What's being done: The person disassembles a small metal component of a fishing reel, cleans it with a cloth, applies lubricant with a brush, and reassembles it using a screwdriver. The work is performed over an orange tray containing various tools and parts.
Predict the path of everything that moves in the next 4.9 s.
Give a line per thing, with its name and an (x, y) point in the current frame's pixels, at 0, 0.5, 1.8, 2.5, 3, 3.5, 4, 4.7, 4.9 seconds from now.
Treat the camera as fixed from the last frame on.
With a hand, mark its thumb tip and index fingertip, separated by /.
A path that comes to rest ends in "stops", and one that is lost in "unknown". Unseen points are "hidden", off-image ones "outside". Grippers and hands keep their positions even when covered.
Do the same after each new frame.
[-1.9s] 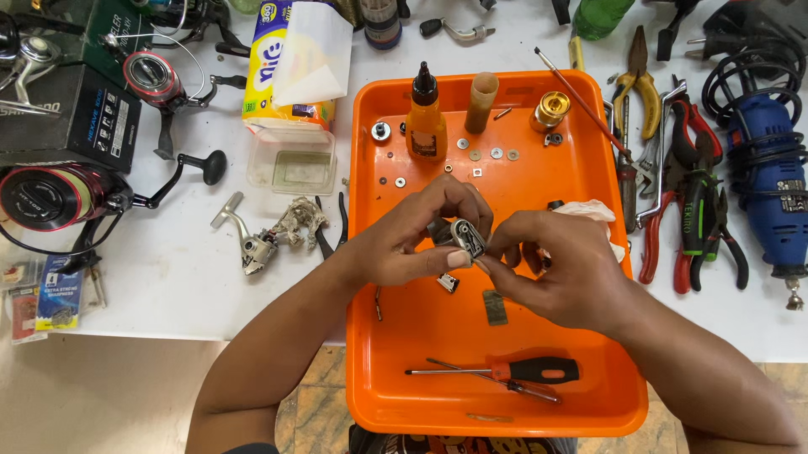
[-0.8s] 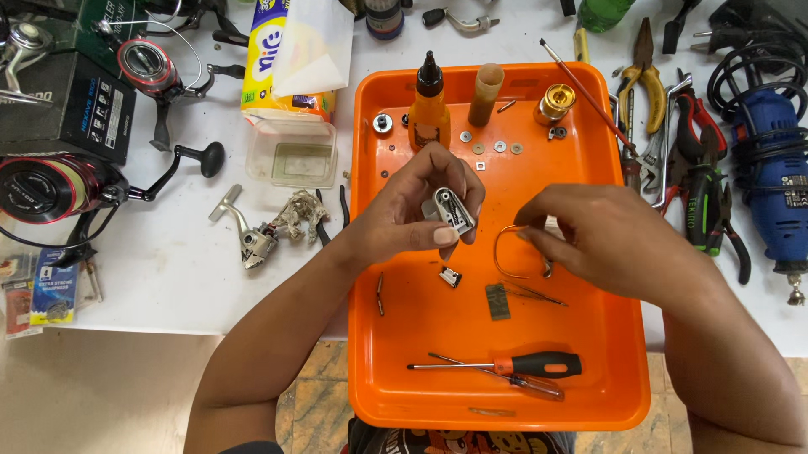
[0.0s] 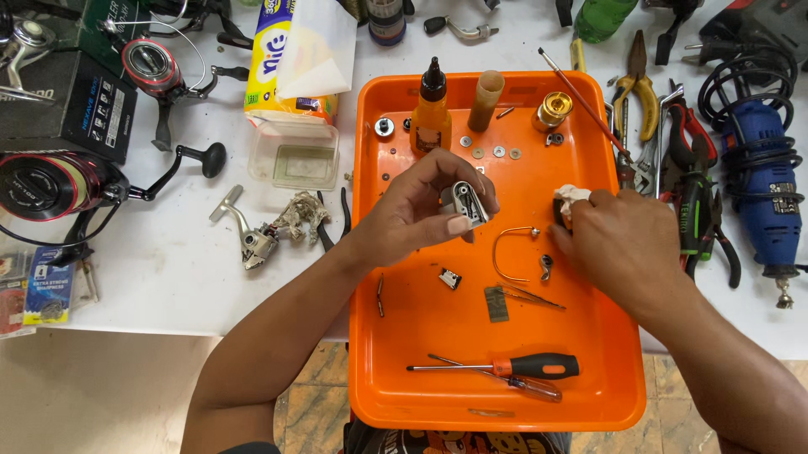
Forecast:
short black screwdriver with orange end cap: (561, 212) (565, 232) (550, 216) (524, 247) (524, 240) (525, 240) (518, 242) (517, 237) (513, 237)
left hand: (465, 223)/(474, 193) (453, 211)/(471, 191) (484, 238)/(502, 193) (483, 232)/(492, 207) stops
right hand: (553, 227)/(593, 229) (569, 256)/(587, 238) (548, 230)/(560, 198) (524, 258)/(535, 231) (532, 250)/(538, 220) (527, 249)/(533, 220) (529, 254)/(534, 225) (527, 247)/(536, 222) (522, 246)/(534, 219)

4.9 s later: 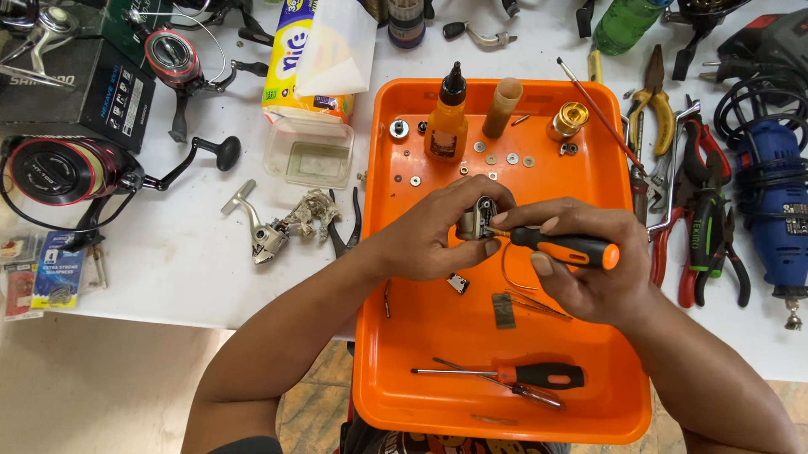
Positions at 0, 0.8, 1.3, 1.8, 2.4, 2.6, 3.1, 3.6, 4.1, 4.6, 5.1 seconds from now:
silver fishing reel rotor: (480, 219) (478, 218) (471, 200) (454, 191) (457, 187) (456, 184) (458, 183) (463, 186) (466, 192) (465, 204) (470, 224)
short black screwdriver with orange end cap: (558, 245) (555, 250) (609, 203) (520, 238) (521, 258) (521, 265) stops
small silver and black cover plate: (457, 284) (457, 284) (457, 284) (457, 284) (457, 284) (456, 283) (480, 221) (463, 184) (470, 191) (470, 206) (478, 230)
left hand: (497, 241)/(507, 214) (494, 238)/(505, 213) (491, 221)/(500, 191) (483, 215)/(486, 166) (456, 194)/(490, 164) (436, 183)/(485, 162) (463, 213)/(488, 161) (468, 202)/(485, 161) (467, 211)/(488, 170) (479, 228)/(492, 167) (480, 243)/(496, 143)
right hand: (540, 255)/(552, 228) (539, 262)/(551, 232) (584, 207)/(608, 185) (523, 245)/(544, 239) (484, 272)/(494, 248) (464, 300)/(472, 269) (493, 233)/(495, 208) (483, 191)/(492, 184) (485, 195)/(503, 195) (480, 213)/(500, 197) (497, 234)/(482, 200)

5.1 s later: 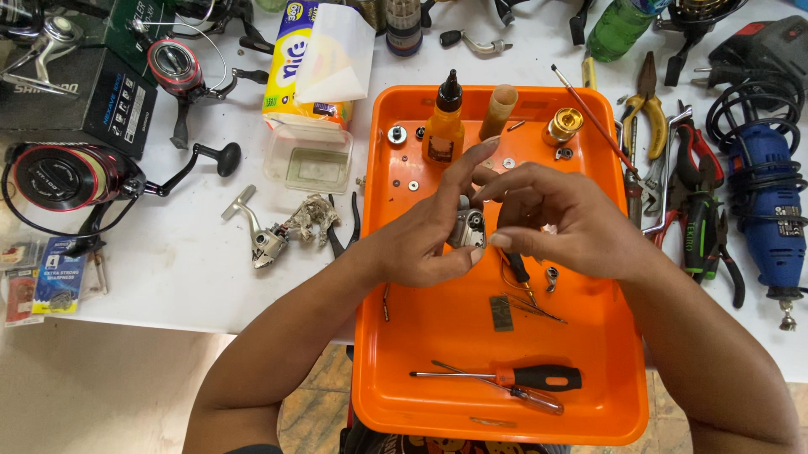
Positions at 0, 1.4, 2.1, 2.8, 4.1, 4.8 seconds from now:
small silver and black cover plate: (475, 232) (483, 247) (483, 243) (485, 240) (485, 241) (489, 259)
left hand: (478, 246)/(492, 148) (484, 271)/(512, 163) (484, 262)/(504, 152) (493, 258)/(502, 150) (489, 249)/(496, 183) (477, 271)/(510, 220)
right hand: (494, 237)/(479, 204) (493, 246)/(476, 233) (487, 245)/(472, 227) (486, 242)/(471, 224) (488, 243)/(494, 230) (495, 261)/(490, 255)

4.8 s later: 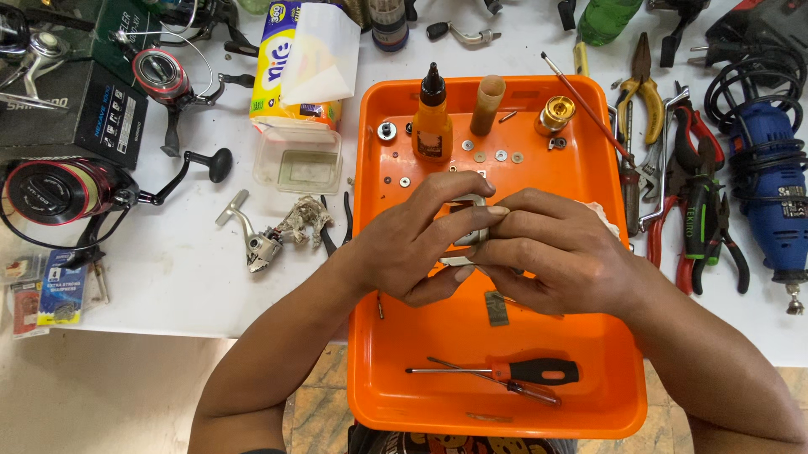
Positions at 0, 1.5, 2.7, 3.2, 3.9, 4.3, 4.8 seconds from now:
silver fishing reel rotor: (465, 230) (458, 227) (429, 222) (431, 218) (437, 226) (442, 229) (447, 211)
small silver and black cover plate: (460, 259) (467, 227) (492, 238) (486, 237) (483, 240) (482, 238) (480, 226)
crumpled white cleaning tissue: (602, 221) (602, 221) (602, 221) hidden hidden hidden (572, 229)
left hand: (462, 269)/(493, 215) (486, 270)/(470, 216) (484, 248)/(492, 225) (476, 233)/(477, 226) (478, 236)/(473, 231) (478, 233)/(471, 231) (476, 223)/(474, 215)
right hand: (480, 257)/(474, 251) (472, 239)/(478, 219) (509, 233)/(501, 255) (488, 259)/(493, 243) (493, 235)/(485, 244) (493, 230)/(488, 239) (545, 212)/(560, 205)

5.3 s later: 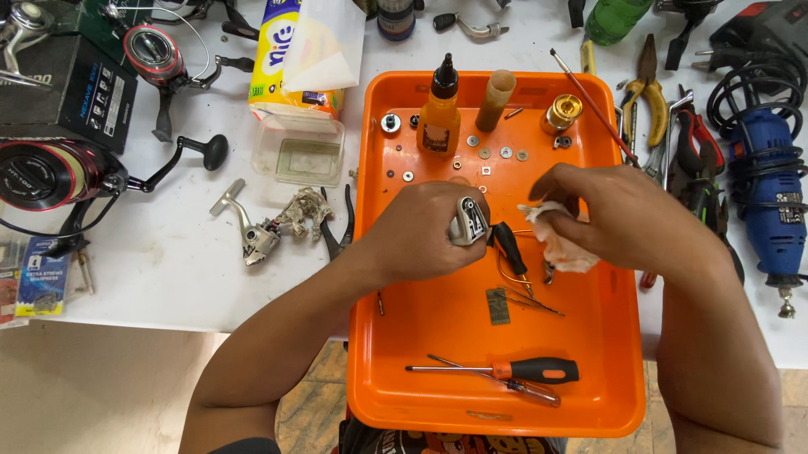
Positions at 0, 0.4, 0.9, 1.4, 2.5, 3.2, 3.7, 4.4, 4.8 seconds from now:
crumpled white cleaning tissue: (562, 240) (528, 246) (516, 249) (513, 248) (517, 257) (509, 264) (522, 241) (511, 263) (515, 260)
left hand: (480, 237)/(473, 229) (481, 237)/(470, 227) (476, 246)/(472, 228) (475, 241)/(465, 229) (479, 241)/(480, 213) (476, 238)/(481, 217) (488, 231)/(476, 221) (481, 237)/(480, 227) (480, 231)/(474, 226)
right hand: (549, 218)/(539, 200) (511, 218)/(505, 213) (497, 218)/(498, 209) (497, 223)/(492, 212) (501, 225)/(507, 215) (497, 223)/(506, 214) (526, 195)/(534, 193) (502, 227)/(512, 219) (505, 227)/(509, 221)

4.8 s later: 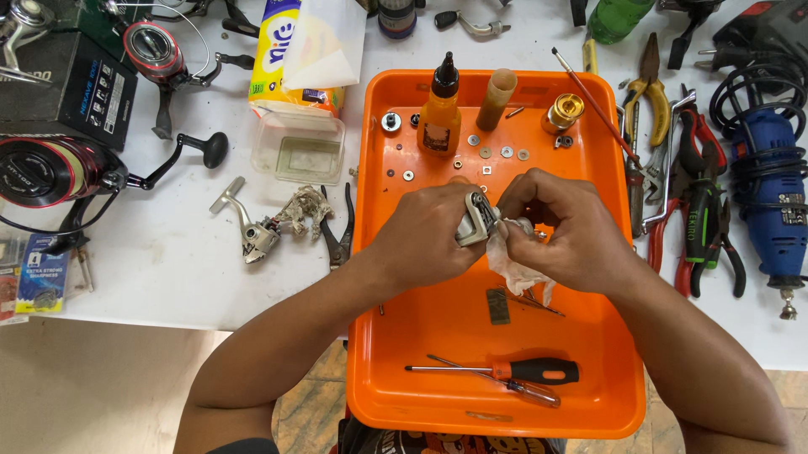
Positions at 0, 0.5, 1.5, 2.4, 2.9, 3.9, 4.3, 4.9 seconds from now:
silver fishing reel rotor: (476, 219) (478, 223) (485, 230) (449, 188) (449, 203) (462, 240) (471, 234) (474, 233)
crumpled white cleaning tissue: (516, 260) (515, 258) (519, 259) (545, 256) (553, 253) stops
thin red paintbrush: (597, 106) (597, 106) (597, 106) (597, 106) (597, 106) (627, 72) (691, 168) (652, 254)
left hand: (481, 231)/(475, 225) (493, 237)/(481, 225) (483, 249)/(488, 217) (487, 201)/(477, 203) (491, 213)/(490, 203) (502, 258)/(502, 249) (498, 247)/(501, 237) (492, 244)/(500, 233)
right hand: (507, 227)/(511, 221) (514, 230)/(515, 223) (504, 222)/(514, 214) (506, 236)/(511, 228) (507, 223)/(508, 211) (627, 96)/(633, 79) (681, 183)/(676, 160) (612, 255)/(588, 238)

